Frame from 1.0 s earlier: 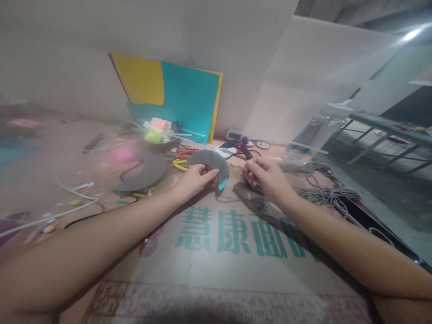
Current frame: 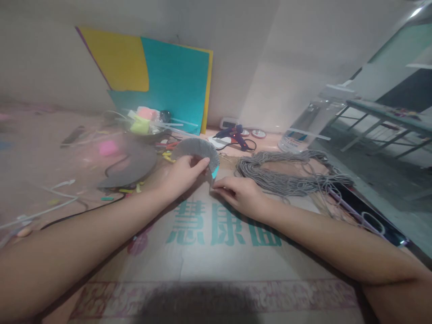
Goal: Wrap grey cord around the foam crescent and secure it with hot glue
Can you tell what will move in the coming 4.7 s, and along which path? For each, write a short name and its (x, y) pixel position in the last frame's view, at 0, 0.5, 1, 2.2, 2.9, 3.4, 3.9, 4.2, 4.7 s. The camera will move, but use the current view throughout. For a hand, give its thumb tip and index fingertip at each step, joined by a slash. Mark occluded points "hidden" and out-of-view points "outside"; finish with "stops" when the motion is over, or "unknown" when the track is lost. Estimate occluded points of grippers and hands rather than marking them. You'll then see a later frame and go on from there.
cord-wrapped foam crescent: (204, 149) (208, 153) (208, 154) (217, 151) stops
grey cord: (215, 188) (217, 187) (225, 178) (230, 176) (225, 180) (227, 178) (225, 180) stops
left hand: (210, 158)/(206, 171) (214, 165)/(209, 175) (213, 166)/(208, 179) (220, 179)/(215, 164) (214, 180)/(218, 166) (215, 183)/(221, 169) (217, 182)/(219, 172) stops
right hand: (217, 191)/(212, 191) (222, 185)/(214, 185) (226, 174)/(226, 176) (227, 168)/(230, 175) (226, 176)/(227, 178) (224, 174)/(228, 178) (222, 177)/(227, 181) (223, 180)/(224, 183) (222, 182)/(225, 185)

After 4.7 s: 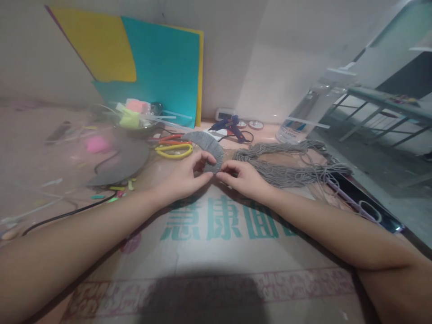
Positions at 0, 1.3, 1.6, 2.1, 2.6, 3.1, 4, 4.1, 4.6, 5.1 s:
grey cord: (220, 176) (226, 173) (226, 173) (224, 173) (222, 175) (223, 171) (223, 166) (222, 167) (222, 172) (221, 173)
left hand: (212, 173)/(213, 165) (208, 162)/(207, 168) (207, 162)/(210, 167) (212, 160)/(203, 170) (212, 161)/(203, 171) (211, 159)/(202, 170) (211, 158)/(201, 169) (211, 157)/(201, 170) (213, 162)/(205, 168) (212, 162)/(205, 168)
right hand: (217, 176)/(221, 179) (221, 167)/(228, 174) (221, 166)/(227, 174) (221, 166)/(223, 174) (219, 172)/(222, 175) (222, 166)/(224, 176) (224, 161)/(221, 163) (222, 163)/(225, 165) (218, 170)/(222, 175) (217, 173)/(220, 172)

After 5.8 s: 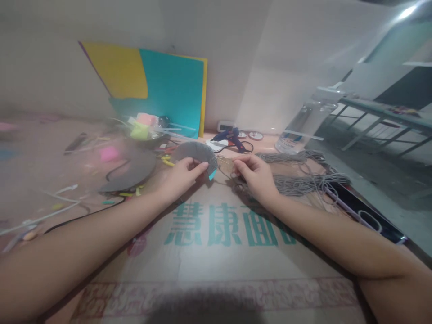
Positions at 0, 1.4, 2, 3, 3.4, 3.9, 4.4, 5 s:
right hand: (235, 161)/(235, 163) (232, 183)/(227, 187) (229, 184)/(220, 184) (225, 173)/(220, 164) (224, 175)/(220, 165) (225, 175)/(220, 165) (224, 177)/(219, 168) (222, 178)/(221, 181)

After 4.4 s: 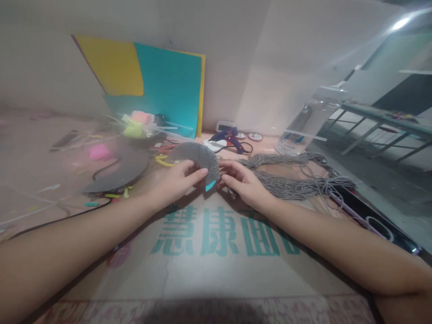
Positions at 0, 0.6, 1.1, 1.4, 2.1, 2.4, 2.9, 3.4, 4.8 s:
grey cord: (221, 182) (220, 183) (220, 183) (223, 176) (221, 177) (220, 186) (221, 184) (218, 190) (219, 184)
right hand: (220, 178)/(215, 167) (218, 179)/(218, 182) (218, 179)/(219, 183) (227, 168)/(218, 165) (226, 173)/(221, 169) (221, 176)/(214, 170) (218, 178)/(220, 187) (216, 184)/(220, 187) (217, 181)/(221, 186)

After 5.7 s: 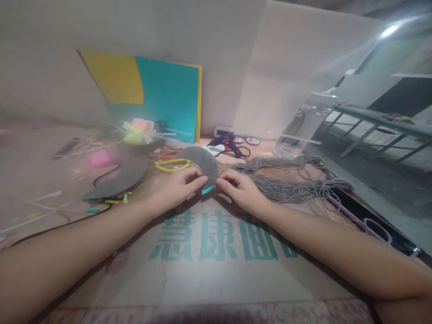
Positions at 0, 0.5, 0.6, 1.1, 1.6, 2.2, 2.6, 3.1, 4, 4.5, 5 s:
cord-wrapped foam crescent: (205, 160) (204, 162) (204, 161) (199, 161) (198, 160) (199, 160) (199, 161) (200, 160) (200, 162) (205, 162) (222, 167)
grey cord: (219, 186) (218, 189) (218, 189) (219, 182) (222, 179) (220, 180) (221, 180) (221, 179) (218, 185) (217, 191) (212, 199)
right hand: (217, 181)/(219, 188) (217, 185)/(219, 188) (217, 184)/(220, 188) (219, 178)/(214, 174) (228, 170)/(222, 173) (227, 179)/(223, 173) (231, 182)/(226, 174) (225, 176)/(220, 172) (217, 181)/(219, 190) (215, 188)/(220, 190) (213, 195)/(212, 195)

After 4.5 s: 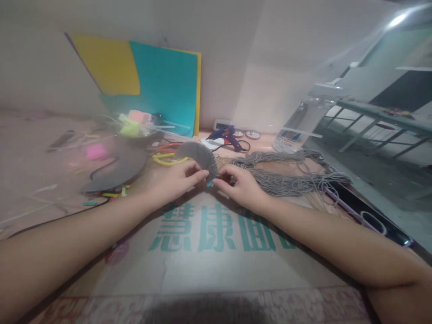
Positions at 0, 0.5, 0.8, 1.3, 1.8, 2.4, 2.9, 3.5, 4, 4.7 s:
cord-wrapped foam crescent: (204, 155) (222, 160) (223, 166) (225, 162) (216, 150) (212, 153) (197, 154) (189, 149) stops
blue hot glue gun: (224, 134) (224, 134) (224, 134) (224, 134) (224, 134) (224, 134) (224, 134) (224, 134) (224, 134) (229, 121)
grey cord: (217, 184) (212, 193) (211, 179) (210, 181) (219, 190) (221, 192) (223, 191) (225, 206) stops
left hand: (208, 172)/(200, 180) (208, 170)/(201, 182) (207, 171)/(203, 181) (210, 180)/(204, 182) (206, 176)/(206, 176) (209, 178)/(208, 176) (206, 169)/(203, 170) (197, 158)/(197, 168) (202, 163)/(199, 167) (202, 161)/(197, 168)
right hand: (215, 182)/(219, 183) (212, 188)/(211, 188) (215, 180)/(218, 184) (228, 166)/(218, 170) (225, 171)/(222, 171) (222, 172)/(223, 167) (217, 175)/(217, 166) (227, 177)/(221, 171) unknown

